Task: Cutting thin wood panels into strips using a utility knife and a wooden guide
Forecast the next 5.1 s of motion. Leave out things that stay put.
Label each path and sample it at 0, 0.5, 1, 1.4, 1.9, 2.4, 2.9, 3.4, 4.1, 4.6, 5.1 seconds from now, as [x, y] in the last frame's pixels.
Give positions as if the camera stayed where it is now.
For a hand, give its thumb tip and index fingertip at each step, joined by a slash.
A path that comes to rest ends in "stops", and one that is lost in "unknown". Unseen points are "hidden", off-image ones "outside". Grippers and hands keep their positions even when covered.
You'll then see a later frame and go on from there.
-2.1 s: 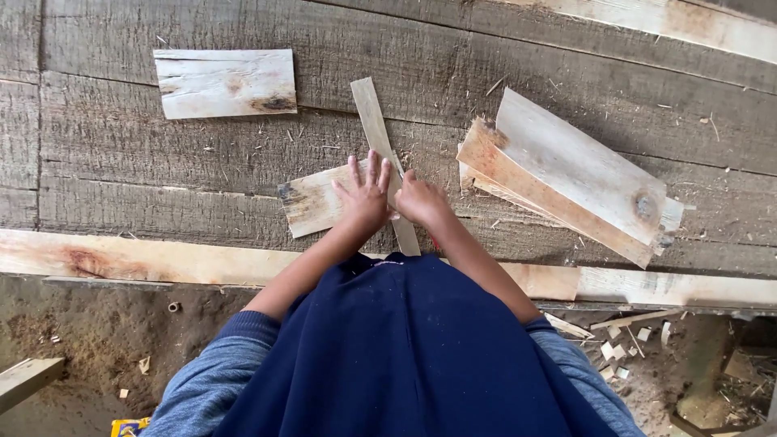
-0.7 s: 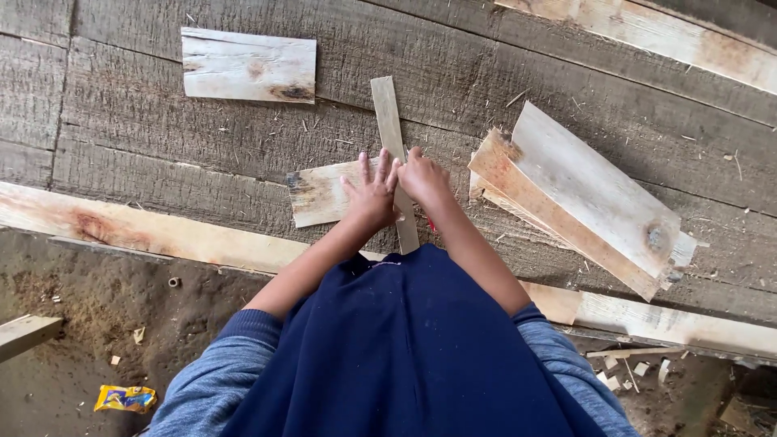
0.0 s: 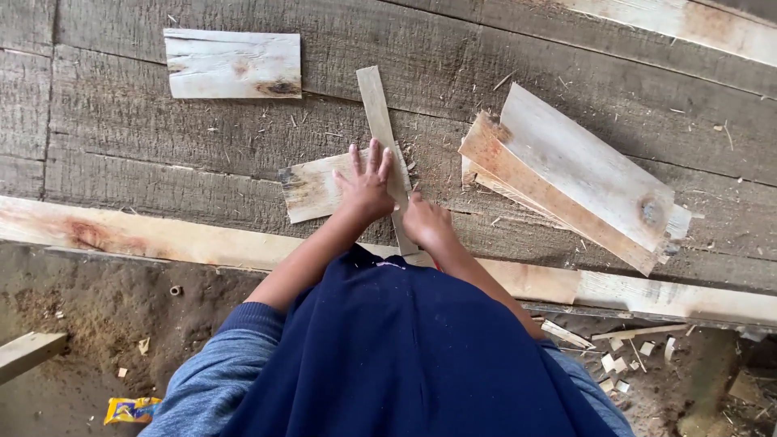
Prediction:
red utility knife: [424, 225] [431, 234] [417, 191] [421, 211] [428, 226] [415, 179] [423, 214] [425, 235] [446, 211] [465, 204] [465, 204]
narrow wooden guide strip: [387, 161] [388, 161] [386, 156] [387, 158] [389, 163] [386, 159] [387, 159] [388, 162] [390, 163] [400, 131] [425, 147]
left hand: [395, 207]/[387, 154] [397, 209]/[386, 155] [396, 208]/[386, 155] [396, 209]/[387, 154] [396, 208]/[386, 154] [395, 207]/[387, 155] [399, 204]/[388, 156] [398, 209]/[386, 152] [382, 194]/[375, 138] [366, 162]/[369, 153] [374, 157]/[380, 148]
right hand: [411, 212]/[418, 202] [412, 211]/[420, 204] [389, 155]/[403, 151] [401, 183]/[409, 176] [414, 216]/[418, 209] [390, 156]/[404, 154] [403, 192]/[412, 181] [413, 224]/[421, 208] [428, 202]/[438, 199] [411, 204]/[421, 177] [405, 199]/[401, 170]

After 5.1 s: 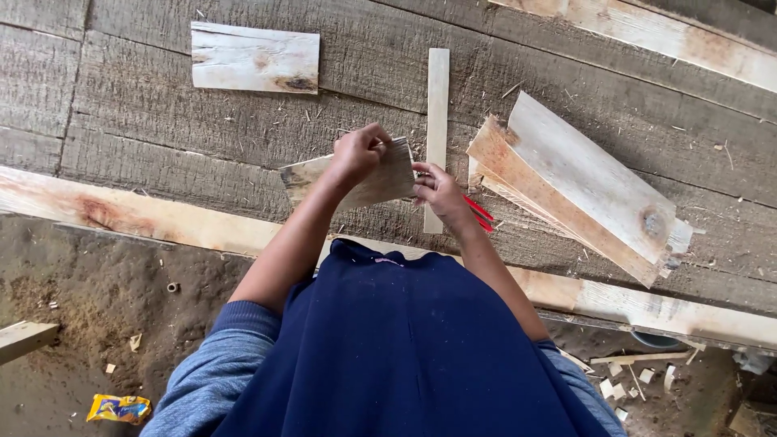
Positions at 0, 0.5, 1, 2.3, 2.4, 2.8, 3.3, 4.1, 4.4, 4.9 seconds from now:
red utility knife: [474, 210] [474, 210] [474, 210] [474, 210] [474, 210] [444, 198] [516, 207] [599, 165] [519, 195] [557, 185]
narrow wooden guide strip: [436, 141] [436, 141] [436, 141] [397, 127] [387, 141] [396, 144] [403, 134] stops
short wood panel with dark-stained end: [350, 177] [364, 165] [369, 137] [275, 91] stops
long pale wood panel with knot: [591, 175] [591, 175] [591, 175] [591, 175] [591, 175] [591, 175] [591, 175] [644, 114] [658, 107] [658, 107]
long orange-brown wood panel with dark edge: [559, 206] [559, 206] [559, 206] [559, 206] [559, 206] [559, 206] [559, 206] [565, 196] [574, 194] [609, 189]
left hand: [384, 150]/[390, 142] [353, 145]/[355, 103] [387, 183]/[384, 176] [385, 186]/[386, 177] [390, 187]/[391, 175] [410, 192]/[405, 171] [484, 185]/[465, 162] [502, 166]/[483, 169] [508, 165]/[489, 172] [519, 174]/[515, 159]
right hand: [413, 191]/[411, 163] [420, 181]/[432, 150] [413, 178]/[437, 152] [419, 167]/[418, 156] [421, 176]/[422, 160] [444, 210]/[449, 195] [527, 202]/[532, 209] [615, 156]/[635, 138] [536, 188]/[549, 175] [580, 180]/[591, 174]

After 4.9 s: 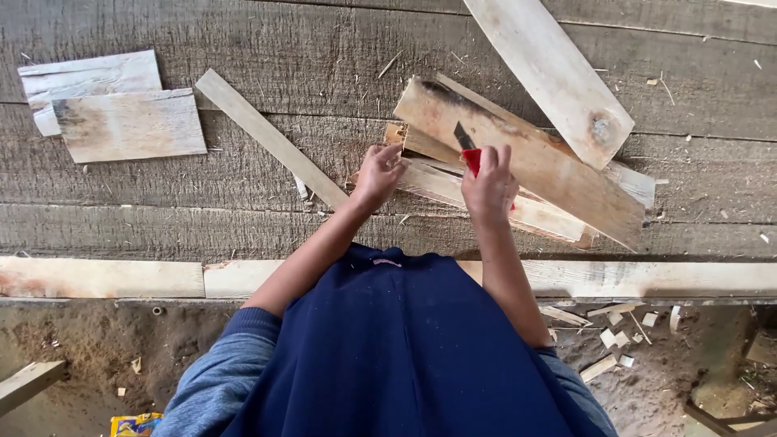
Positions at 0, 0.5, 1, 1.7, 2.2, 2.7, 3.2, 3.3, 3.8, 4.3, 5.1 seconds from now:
red utility knife: [474, 161] [504, 147] [414, 177] [338, 187] [316, 180] [409, 162] [436, 153] [416, 163] [387, 176] [384, 198] [393, 205]
narrow wooden guide strip: [277, 143] [277, 143] [277, 143] [277, 143] [255, 129] [390, 109] [412, 97] [378, 99] [378, 87] [310, 88] [360, 142]
long orange-brown wood panel with dark edge: [520, 160] [528, 130] [403, 174] [285, 208] [269, 208] [282, 195] [284, 161] [287, 160] [272, 156] [268, 178] [257, 166]
left hand: [408, 166]/[404, 148] [411, 171]/[396, 152] [333, 155]/[346, 163] [208, 199]/[228, 199] [194, 190]/[213, 191] [210, 175]/[230, 175] [190, 179]/[219, 178] [197, 178]/[223, 179] [197, 179]/[202, 164] [261, 204]/[262, 201] [302, 198]/[282, 155]
right hand: [472, 162]/[480, 154] [500, 133]/[513, 140] [410, 185]/[410, 171] [311, 214]/[332, 192] [293, 200]/[304, 194] [388, 181]/[396, 177] [409, 168]/[419, 161] [382, 184]/[390, 176] [361, 183]/[369, 186] [350, 204]/[361, 204] [353, 215]/[369, 193]

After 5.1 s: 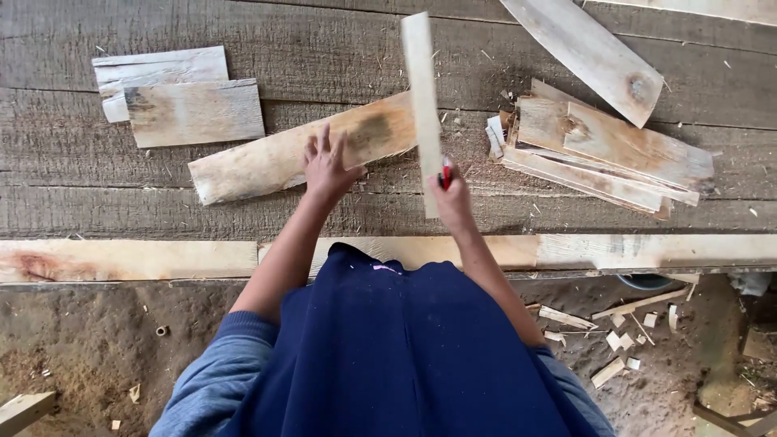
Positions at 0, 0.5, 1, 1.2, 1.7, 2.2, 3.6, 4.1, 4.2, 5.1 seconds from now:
red utility knife: [446, 178] [415, 184] [426, 193] [431, 194] [426, 196] [463, 166] [431, 149] [434, 163] [438, 179] [431, 152]
narrow wooden guide strip: [425, 115] [398, 127] [413, 135] [417, 139] [410, 138] stops
long orange-brown wood panel with dark edge: [316, 149] [318, 146] [334, 161] [334, 161] [329, 160] stops
left hand: [364, 173]/[345, 135] [359, 165]/[350, 114] [392, 172]/[396, 137] [405, 169]/[405, 138] [406, 170]/[404, 134] [403, 165]/[404, 133] [407, 176]/[402, 132] stops
right hand: [425, 175]/[435, 159] [404, 189]/[418, 155] [418, 200]/[429, 164] [420, 203]/[431, 166] [416, 204]/[427, 167] [448, 155]/[455, 153] [420, 144]/[421, 121] [422, 154]/[420, 143] [423, 167]/[424, 156] [418, 143]/[425, 122]

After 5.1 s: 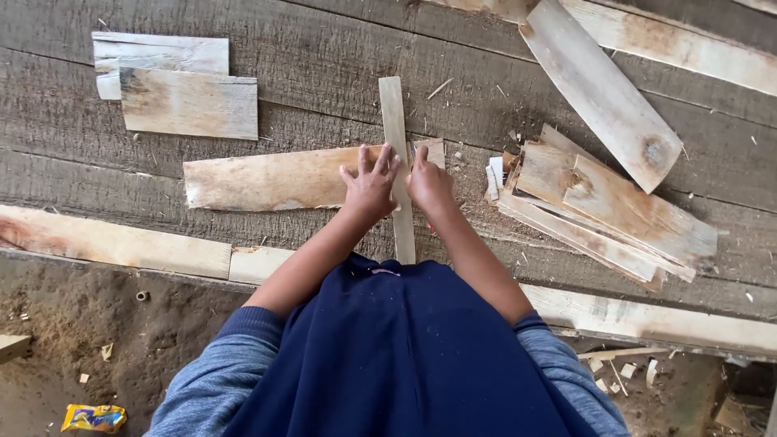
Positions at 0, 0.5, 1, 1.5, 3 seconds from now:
red utility knife: [422, 188] [425, 197] [431, 246] [426, 194] [425, 193]
right hand: [411, 177]/[421, 156] [404, 189]/[414, 171] [419, 234]/[423, 211] [410, 182]/[423, 163] [412, 185]/[420, 168]

